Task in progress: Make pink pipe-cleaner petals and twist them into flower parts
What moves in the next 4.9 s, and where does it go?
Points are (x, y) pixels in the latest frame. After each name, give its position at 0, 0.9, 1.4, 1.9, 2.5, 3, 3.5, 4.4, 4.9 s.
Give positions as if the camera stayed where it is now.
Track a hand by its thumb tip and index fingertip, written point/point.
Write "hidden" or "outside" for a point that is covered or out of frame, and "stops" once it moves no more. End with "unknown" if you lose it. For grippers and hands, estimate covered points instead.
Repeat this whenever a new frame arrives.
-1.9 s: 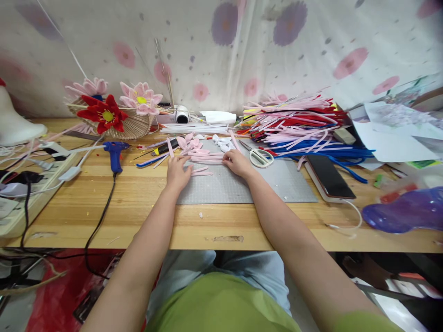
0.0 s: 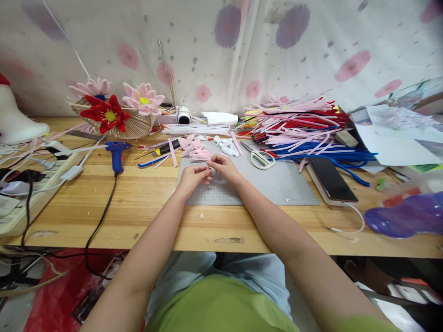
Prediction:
left hand: (213, 170)/(212, 170) (191, 161)/(194, 153) (209, 168)/(208, 166) (211, 171)/(210, 168) (212, 172)/(210, 172) (217, 177)/(215, 177) (220, 177)/(217, 175) (220, 178)/(218, 177) (216, 174)/(214, 170)
right hand: (206, 162)/(211, 165) (208, 169)/(213, 170) (204, 164)/(209, 167) (204, 165)/(209, 166) (206, 165)/(210, 165) (211, 158)/(206, 160) (212, 156)/(211, 159) (213, 157)/(211, 159) (216, 154)/(212, 155)

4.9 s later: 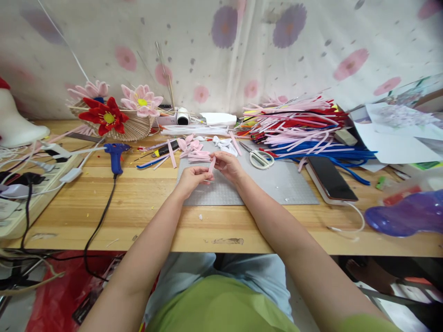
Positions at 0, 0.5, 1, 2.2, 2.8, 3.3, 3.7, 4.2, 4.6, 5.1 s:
pink pipe cleaner: (211, 167) (198, 168) hidden hidden hidden hidden hidden hidden hidden hidden
pink pipe cleaner: hidden (209, 160) (210, 160) (206, 163) (205, 164) (208, 163) (214, 166) stops
left hand: (215, 174)/(213, 171) (191, 169)/(192, 168) (196, 167)/(199, 160) (209, 169)/(210, 165) (211, 171)/(211, 168) (215, 173)/(214, 171) (217, 176)/(217, 175) (219, 176)/(216, 174) (219, 178)/(217, 174) (218, 174)/(218, 170)
right hand: (215, 155)/(211, 156) (224, 159)/(223, 159) (227, 160)/(225, 160) (206, 165)/(208, 164) (204, 165)/(207, 165) (211, 158)/(206, 156) (214, 157)/(208, 157) (216, 156)/(215, 158) (215, 157)/(217, 158) (214, 154)/(217, 158)

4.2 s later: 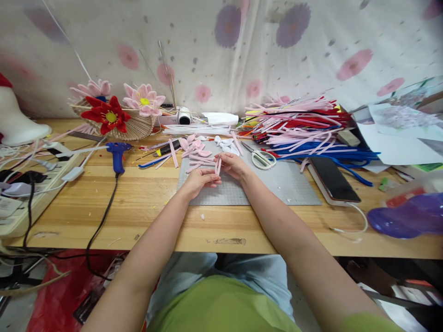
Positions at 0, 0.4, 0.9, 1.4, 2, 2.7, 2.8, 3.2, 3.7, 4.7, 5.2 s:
pink pipe cleaner: (218, 166) (217, 167) (217, 168) (216, 166) (204, 170) hidden hidden hidden hidden hidden hidden
pink pipe cleaner: hidden hidden hidden hidden (207, 160) (211, 160) (210, 159) (205, 160) (210, 163) (222, 163) (221, 162)
left hand: (221, 176)/(218, 174) (221, 177)/(219, 174) (220, 173)/(220, 170) (220, 174)/(216, 165) (195, 165)/(196, 159) (199, 160)/(198, 153) (199, 160)/(200, 154) (198, 162)/(199, 163) (211, 165)/(210, 165) (193, 156)/(191, 152) (203, 162)/(206, 166)
right hand: (219, 156)/(217, 157) (217, 157)/(219, 158) (216, 154)/(220, 157) (218, 156)/(219, 158) (219, 163)/(218, 164) (219, 155)/(216, 155) (218, 154)/(216, 153) (211, 158)/(209, 161) (207, 164)/(212, 163) (221, 169)/(220, 160) (219, 169)/(219, 164)

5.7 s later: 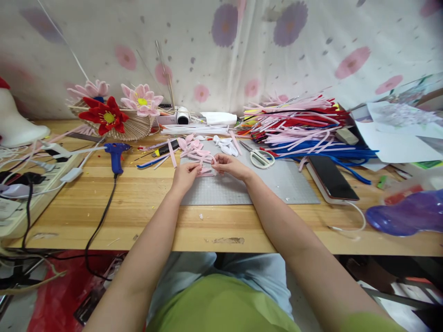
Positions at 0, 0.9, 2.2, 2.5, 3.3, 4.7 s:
pink pipe cleaner: (208, 161) (208, 166) (215, 167) stops
left hand: (202, 167)/(204, 166) (214, 173)/(213, 169) (219, 178)/(215, 161) (220, 179)/(215, 163) (221, 181)/(214, 162) (221, 177)/(210, 159)
right hand: (212, 167)/(214, 165) (205, 165)/(212, 166) (212, 156)/(211, 158) (213, 155)/(212, 160) (212, 156)/(210, 163) (210, 152)/(213, 159)

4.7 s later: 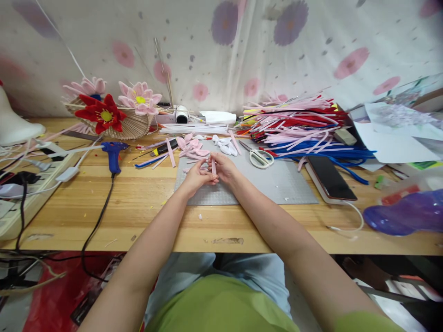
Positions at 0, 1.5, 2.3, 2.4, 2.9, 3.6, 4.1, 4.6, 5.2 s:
pink pipe cleaner: (213, 168) (199, 168) hidden hidden hidden hidden hidden hidden hidden
left hand: (220, 176)/(209, 159) (191, 163)/(191, 149) unknown
right hand: (209, 152)/(213, 158) (218, 160)/(217, 161) (219, 152)/(218, 154) (217, 155)/(216, 156) (214, 155)/(214, 156) (201, 164)/(205, 165) (203, 163)/(205, 164) (202, 162)/(205, 164) (202, 167)/(205, 168)

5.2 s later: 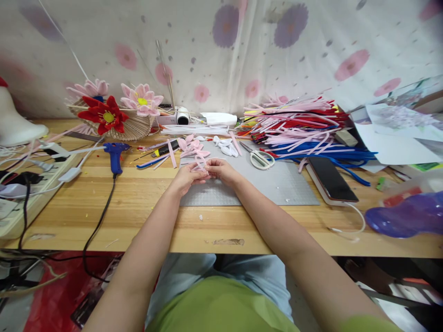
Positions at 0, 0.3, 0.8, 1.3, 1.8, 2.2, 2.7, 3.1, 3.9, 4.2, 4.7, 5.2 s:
pink pipe cleaner: (201, 163) (202, 164) (210, 168) (213, 169) (216, 166) (212, 165) (205, 169) (205, 169) hidden hidden hidden hidden
left hand: (209, 174)/(207, 165) (212, 175)/(207, 162) (218, 179)/(216, 167) (220, 179)/(210, 162) (218, 172)/(203, 155) (212, 168)/(203, 154) (197, 166)/(197, 159) (196, 162)/(201, 159) (210, 162)/(208, 164) (212, 164)/(211, 166) (214, 167)/(213, 168) (215, 171)/(212, 165)
right hand: (203, 168)/(206, 169) (205, 162)/(201, 164) (207, 158)/(204, 162) (210, 157)/(210, 159) (219, 152)/(219, 155) (215, 151)/(213, 152) (217, 162)/(215, 162) (215, 157)/(214, 158) (209, 154)/(211, 157) (208, 154)/(210, 157) (205, 157)/(209, 160) (214, 150)/(208, 153)

